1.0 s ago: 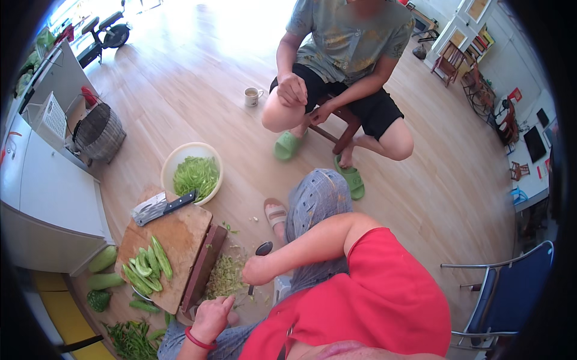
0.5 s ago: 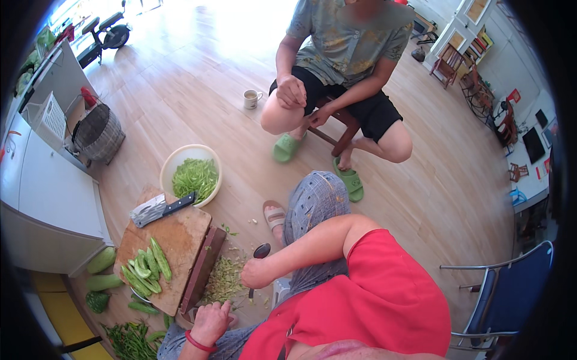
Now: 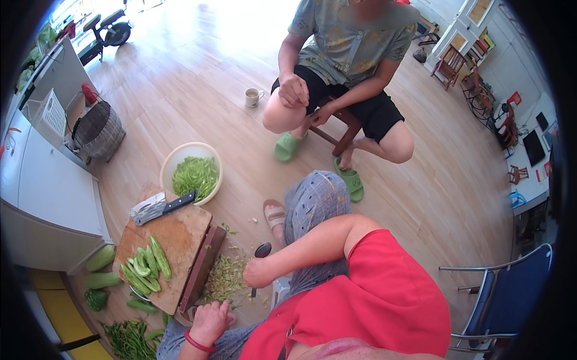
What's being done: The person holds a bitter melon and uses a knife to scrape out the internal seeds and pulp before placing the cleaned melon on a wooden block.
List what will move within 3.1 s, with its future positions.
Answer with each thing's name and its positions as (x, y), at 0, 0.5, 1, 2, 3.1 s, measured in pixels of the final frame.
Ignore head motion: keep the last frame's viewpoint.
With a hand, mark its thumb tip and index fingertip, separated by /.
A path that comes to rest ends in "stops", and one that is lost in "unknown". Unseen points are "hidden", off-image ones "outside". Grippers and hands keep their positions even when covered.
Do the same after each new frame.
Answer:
dark metal spoon: (258, 265) (258, 266) (258, 266) (247, 275) (247, 275)
left hand: (231, 319)/(225, 308) (232, 319)/(224, 308) (232, 319)/(225, 308) (236, 302)/(230, 294) (223, 315)/(217, 314)
right hand: (256, 283)/(256, 279) (257, 283)/(257, 280) (258, 283)/(257, 279) (237, 296)/(239, 289) (245, 284)/(247, 281)

